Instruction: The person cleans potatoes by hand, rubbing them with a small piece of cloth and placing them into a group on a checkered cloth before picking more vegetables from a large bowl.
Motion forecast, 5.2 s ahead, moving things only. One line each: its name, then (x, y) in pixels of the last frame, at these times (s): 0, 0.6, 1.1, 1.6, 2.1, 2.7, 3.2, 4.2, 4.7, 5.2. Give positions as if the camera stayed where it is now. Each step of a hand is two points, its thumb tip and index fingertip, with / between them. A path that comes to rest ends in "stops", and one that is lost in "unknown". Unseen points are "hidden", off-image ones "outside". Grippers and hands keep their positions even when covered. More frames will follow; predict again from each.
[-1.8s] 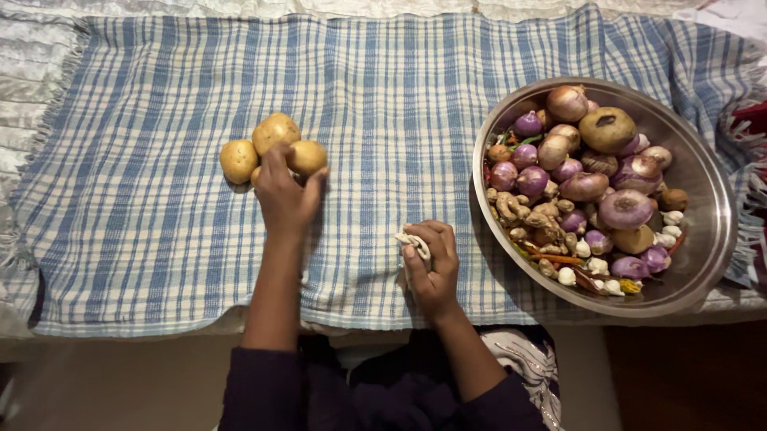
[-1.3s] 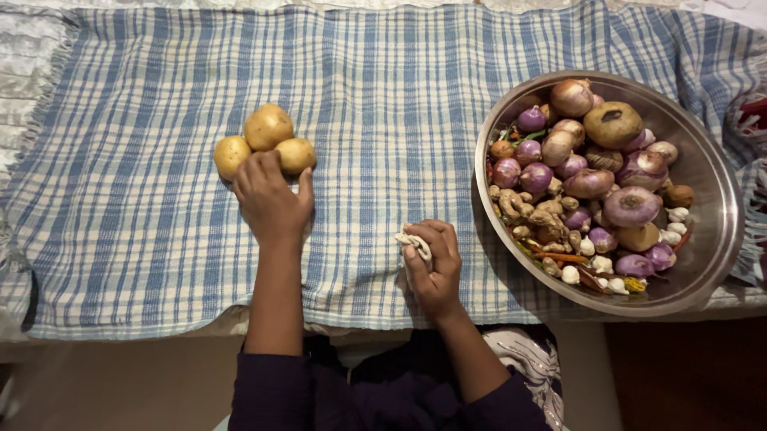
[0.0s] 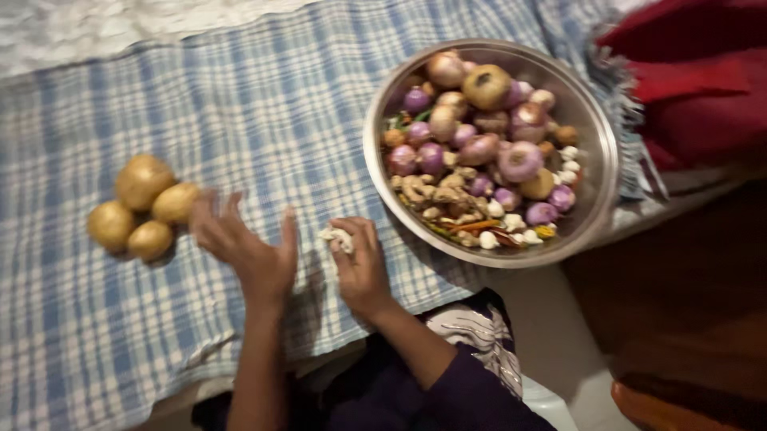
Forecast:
small white cloth: (338, 238) (343, 238) (339, 241) (347, 239) (307, 282) (327, 260) (311, 283) (307, 284) (324, 276) (328, 260)
oval yellow potato: (537, 184) (533, 170) (529, 156) (286, 250) (289, 272) (301, 275) (289, 272) (285, 277) (295, 280) (306, 284)
left hand: (291, 211)/(236, 193) (555, 193)/(570, 168) (512, 179)/(517, 130) (304, 268)/(264, 232) (304, 293)/(270, 256) (316, 298)/(285, 257) (306, 295)/(268, 260) (305, 303)/(272, 261) (316, 303)/(282, 261) (318, 310)/(298, 263)
right hand: (334, 244)/(333, 225) (340, 241)/(338, 223) (336, 249)/(332, 229) (336, 246)/(344, 220) (298, 301)/(301, 279) (317, 262)/(315, 250) (301, 286)/(301, 271) (299, 293)/(297, 277) (308, 278)/(305, 266) (323, 260)/(313, 251)

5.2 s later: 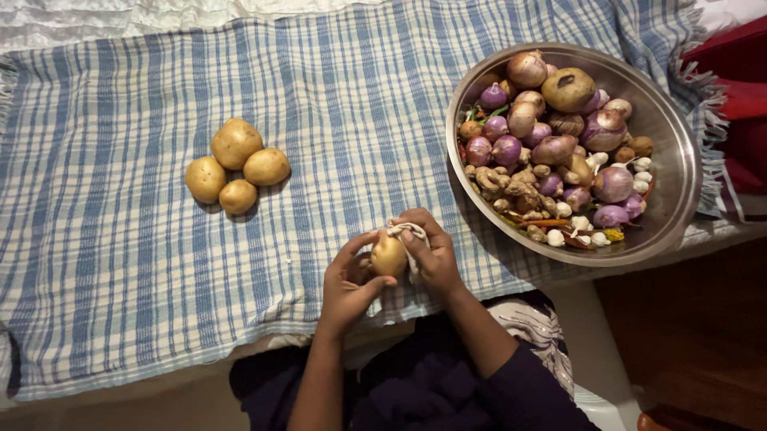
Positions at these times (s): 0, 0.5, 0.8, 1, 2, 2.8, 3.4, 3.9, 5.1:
small white cloth: (410, 236) (388, 252) (389, 253) (406, 246) (409, 248) (401, 237) (404, 241) (403, 246) (407, 254)
oval yellow potato: (388, 255) (360, 245) (362, 244) (378, 246) (393, 263) (376, 243) (387, 262) (379, 257) (385, 263)
left hand: (397, 281)/(381, 235) (374, 267)/(341, 238) (374, 265)/(345, 236) (392, 266)/(368, 232) (403, 282)/(369, 236) (388, 266)/(364, 229) (402, 279)/(384, 241) (385, 278)/(365, 237) (394, 284)/(374, 248)
right hand: (405, 235)/(395, 226) (380, 269)/(381, 254) (379, 268)/(379, 253) (391, 249)/(392, 236) (396, 250)/(397, 239) (397, 244)/(392, 227) (402, 243)/(392, 230) (400, 249)/(392, 234) (399, 257)/(393, 246)

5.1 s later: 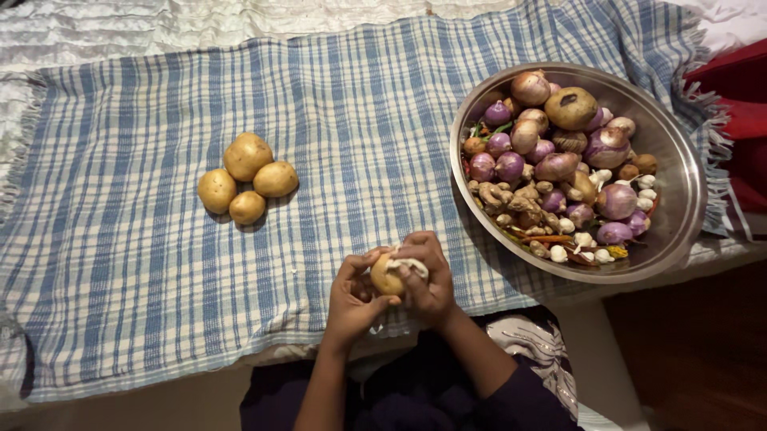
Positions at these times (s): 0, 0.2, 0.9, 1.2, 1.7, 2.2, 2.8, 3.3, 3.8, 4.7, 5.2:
small white cloth: (409, 266) (411, 259) (408, 261) (412, 249) (400, 264) (409, 259) (396, 266) (410, 253) (402, 262) (407, 264) (401, 272)
oval yellow potato: (387, 274) (388, 272) (393, 273) (392, 269) (371, 258) (390, 270) (373, 258) (391, 271) (369, 259) (388, 282) (376, 269)
left hand: (396, 296)/(377, 259) (392, 291)/(378, 258) (404, 294)/(388, 239) (395, 292)/(385, 246) (379, 280)/(361, 240) (392, 294)/(384, 246) (376, 282)/(365, 241) (391, 292)/(384, 246) (364, 279)/(360, 236) (396, 298)/(385, 259) (385, 292)/(363, 254)
right hand: (401, 268)/(395, 257) (404, 261)/(396, 251) (402, 263)/(399, 251) (408, 250)/(397, 242) (390, 269)/(388, 257) (401, 263)/(396, 250) (386, 272)/(387, 257) (406, 255)/(399, 246) (392, 262)/(393, 251) (401, 265)/(395, 254) (389, 277)/(390, 262)

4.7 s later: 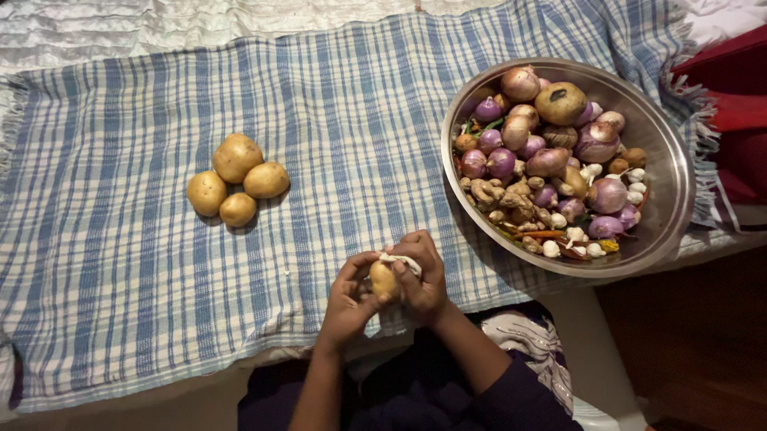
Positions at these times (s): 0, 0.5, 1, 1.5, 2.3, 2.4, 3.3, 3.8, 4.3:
small white cloth: (403, 262) (396, 271) (394, 268) (411, 256) (402, 281) (404, 277) (409, 276) (399, 276) (402, 272)
oval yellow potato: (383, 280) (370, 268) (374, 272) (384, 269) (384, 272) (387, 274) (392, 268) (226, 192) (227, 182)
left hand: (392, 296)/(381, 258) (381, 290)/(358, 253) (388, 295)/(369, 253) (381, 290)/(370, 252) (393, 295)/(379, 256) (395, 298)/(383, 259) (386, 290)/(377, 263) (250, 201)/(206, 178) (284, 268)/(235, 251)
right hand: (396, 263)/(390, 253) (384, 276)/(385, 261) (385, 271)/(385, 258) (408, 253)/(396, 248) (388, 287)/(389, 273) (391, 282)/(393, 270) (410, 250)/(388, 256) (405, 253)/(389, 267) (408, 249)/(391, 263)

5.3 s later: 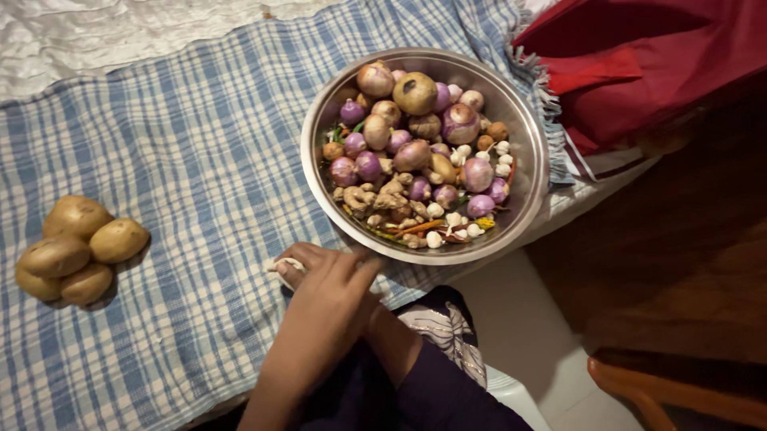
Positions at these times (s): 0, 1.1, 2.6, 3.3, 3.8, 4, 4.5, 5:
small white cloth: (285, 267) (285, 270) (272, 270) (274, 283) (260, 303) (269, 287) (255, 294) (269, 289)
large potato with a dark spot: (415, 93) (415, 93) (330, 177) (237, 315) (245, 316) (255, 316) (233, 302) (254, 309)
left hand: (375, 304)/(378, 264) (435, 167)/(426, 132) (346, 204)/(297, 156) (251, 345)/(200, 307) (252, 347)/(205, 307) (257, 348)/(213, 305) (230, 328)/(197, 296) (256, 340)/(215, 294)
right hand: (279, 265)/(280, 262) (277, 272)/(282, 268) (279, 266)/(281, 251) (273, 283)/(272, 261) (256, 301)/(249, 287) (271, 281)/(254, 280) (251, 294)/(248, 283) (265, 289)/(261, 286)

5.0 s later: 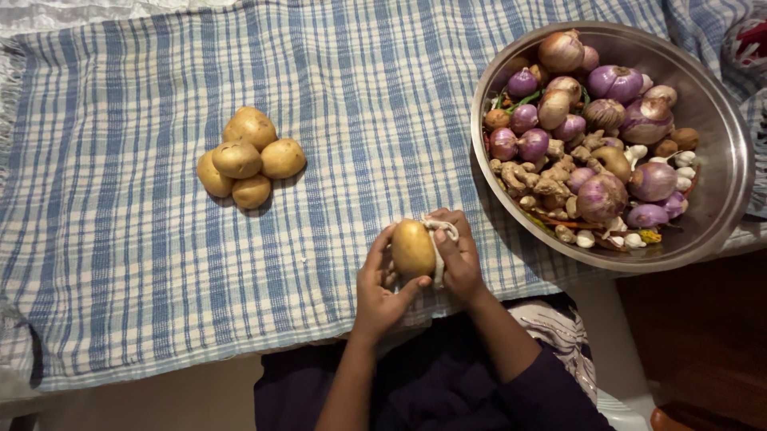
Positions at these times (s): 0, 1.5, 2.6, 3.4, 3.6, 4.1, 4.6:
small white cloth: (440, 235) (420, 260) (417, 248) (437, 254) (441, 253) (434, 237) (423, 240)
large potato with a dark spot: (412, 249) (394, 245) (381, 246) (414, 256) (420, 262) (417, 266) (392, 249)
left hand: (426, 278)/(392, 224) (413, 275)/(380, 217) (392, 275)/(371, 227) (429, 285)/(401, 226) (436, 293)/(410, 228) (429, 298)/(407, 232) (386, 276)/(380, 220)
right hand: (438, 234)/(432, 230) (410, 267)/(412, 248) (411, 252)/(408, 238) (426, 256)/(426, 245) (433, 251)/(430, 241) (436, 238)/(424, 233) (420, 244)/(416, 230)

